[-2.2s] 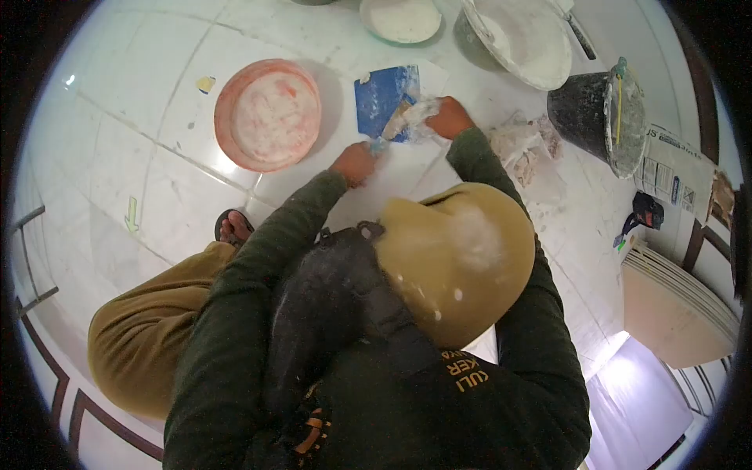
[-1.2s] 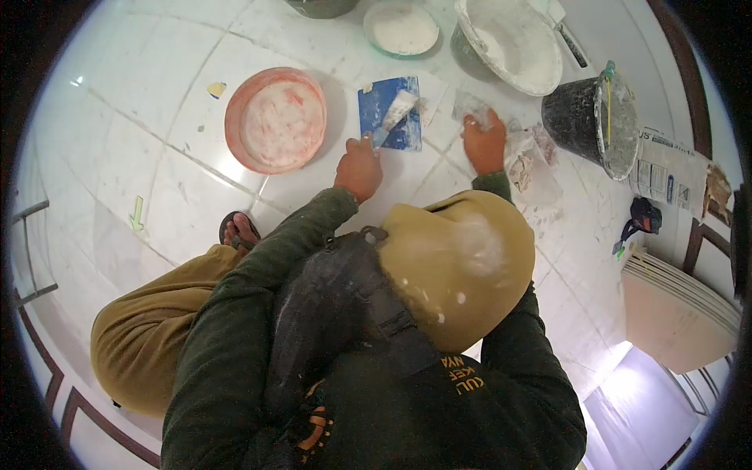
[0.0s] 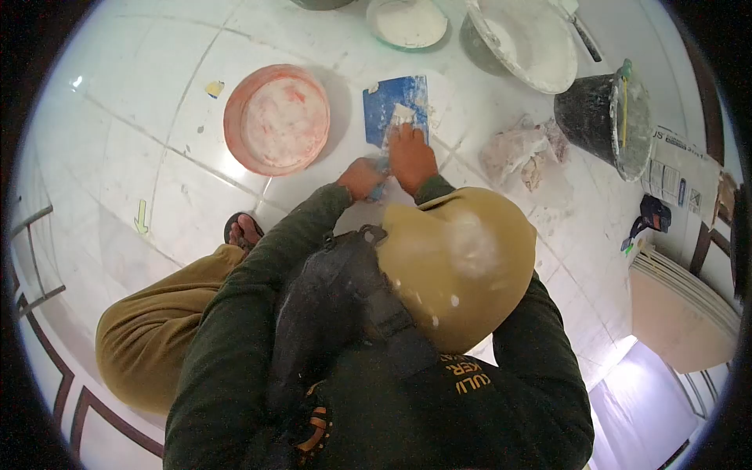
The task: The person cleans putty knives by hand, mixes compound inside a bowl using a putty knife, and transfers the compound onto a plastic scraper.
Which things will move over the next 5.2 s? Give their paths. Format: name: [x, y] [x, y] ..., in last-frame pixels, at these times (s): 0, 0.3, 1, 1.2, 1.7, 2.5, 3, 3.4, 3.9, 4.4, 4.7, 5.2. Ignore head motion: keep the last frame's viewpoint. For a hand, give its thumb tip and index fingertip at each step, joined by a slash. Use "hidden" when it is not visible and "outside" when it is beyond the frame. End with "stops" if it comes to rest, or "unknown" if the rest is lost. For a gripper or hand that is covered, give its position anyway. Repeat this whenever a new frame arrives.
putty knife with teal handle: [383, 162] [384, 157] [388, 155] [388, 153] [387, 154] [388, 153] [389, 152] [395, 151] [392, 148] [400, 145] [389, 138] [394, 129]
gray sandpaper piece: hidden hidden hidden hidden hidden hidden hidden hidden [437, 109] [464, 109] [471, 131] [481, 159]
left hand: [385, 174]/[382, 176] [388, 172]/[378, 175] [390, 171]/[377, 177] [389, 173]/[381, 179] [390, 173]/[375, 177] [389, 170]/[374, 171] [387, 172]/[377, 174] [396, 174]/[396, 170] [390, 166]/[390, 171] [386, 144]/[384, 179] [375, 138]/[378, 168] [391, 147]/[394, 131]
right hand: [397, 142]/[398, 131] [400, 139]/[401, 128] [403, 131]/[406, 121] [404, 138]/[407, 127] [399, 130]/[404, 120] [405, 135]/[409, 128] [407, 138]/[411, 134] [411, 162]/[410, 152] [436, 122]/[436, 107] [452, 120]/[459, 102] [466, 134]/[473, 126] [479, 164]/[494, 149]

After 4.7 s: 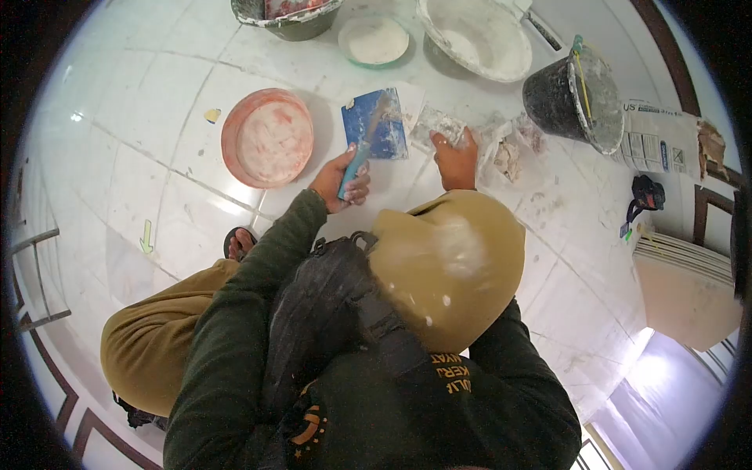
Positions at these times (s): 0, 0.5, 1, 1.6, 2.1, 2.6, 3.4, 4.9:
putty knife with teal handle: [365, 143] [371, 137] [366, 126] [423, 158] [434, 175] [483, 182] [516, 182] [485, 209]
blue plastic scraper: [375, 125] [375, 125] [375, 125] [375, 125] [372, 124] [374, 130] [377, 117] [357, 101]
gray sandpaper piece: [437, 128] [451, 152] [514, 160] [502, 156] [502, 156] [502, 156] [505, 168] [453, 201]
left hand: [353, 145]/[359, 171] [369, 153]/[372, 140] [370, 130]/[370, 122] [418, 166]/[415, 159] [357, 128]/[339, 103] [355, 133]/[339, 115] [348, 115]/[351, 105] [323, 107]/[325, 95]
right hand: [435, 133]/[442, 126] [452, 159]/[465, 145] [519, 177]/[545, 163] [429, 184]/[430, 156] [424, 192]/[431, 177] [469, 180]/[480, 176] [506, 190]/[522, 179] [471, 207]/[477, 195]

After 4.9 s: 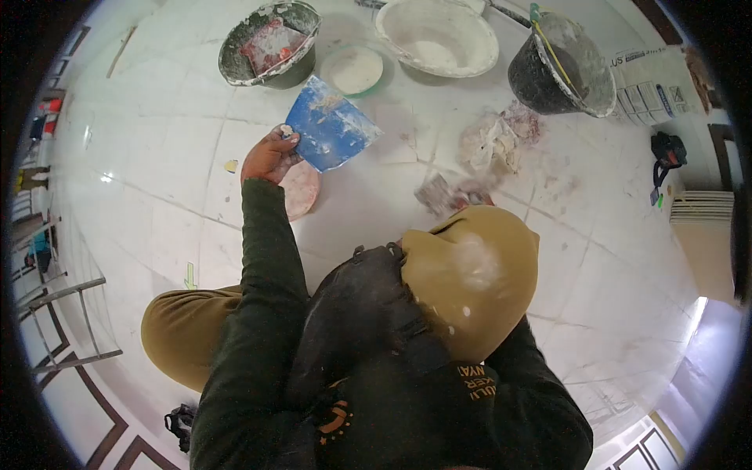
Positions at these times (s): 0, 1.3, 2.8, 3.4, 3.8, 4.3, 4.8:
putty knife with teal handle: [472, 196] [520, 206] [398, 185] [395, 180] [394, 166] stops
blue plastic scraper: [330, 125] [489, 182] [364, 172] stops
gray sandpaper piece: [438, 195] hidden [391, 146] stops
left hand: [294, 136]/[294, 126] [478, 151]/[480, 149] [360, 195]/[349, 168] [368, 211]/[371, 177] [366, 214]/[371, 178] [360, 210]/[370, 177] [357, 206]/[369, 176]
right hand: [457, 197]/[461, 184] [532, 228]/[530, 205] [398, 201]/[403, 194] [393, 188]/[395, 186] [393, 184]/[395, 178] [395, 185]/[397, 181] [394, 174]/[397, 171]

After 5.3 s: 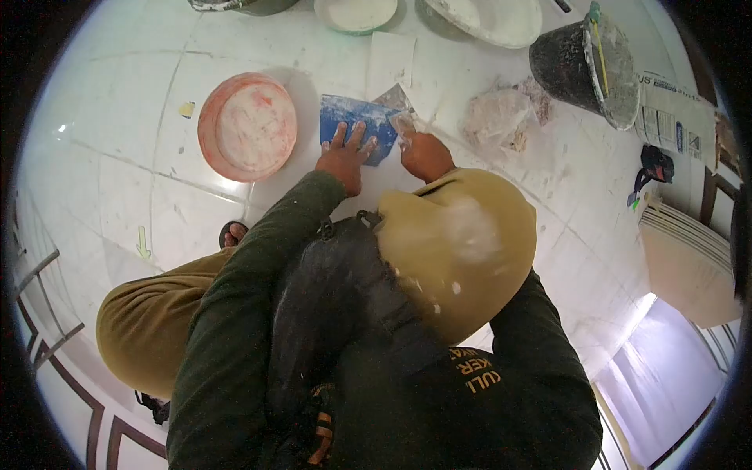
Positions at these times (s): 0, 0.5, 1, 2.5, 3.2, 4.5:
putty knife with teal handle: [404, 127] [394, 125] [396, 133] [374, 116] [369, 126] [334, 105]
blue plastic scraper: [361, 127] [359, 126] [360, 128] [346, 130] [343, 129] [343, 124]
left hand: [354, 179]/[372, 143] [350, 179]/[366, 142] [334, 177]/[348, 142] [325, 175]/[344, 142] [326, 180]/[343, 143] [336, 186]/[340, 151]
right hand: [405, 149]/[406, 147] [398, 146]/[393, 134] [398, 150]/[398, 144] [384, 131]/[385, 124] [379, 142]/[362, 123] [337, 136]/[338, 114]

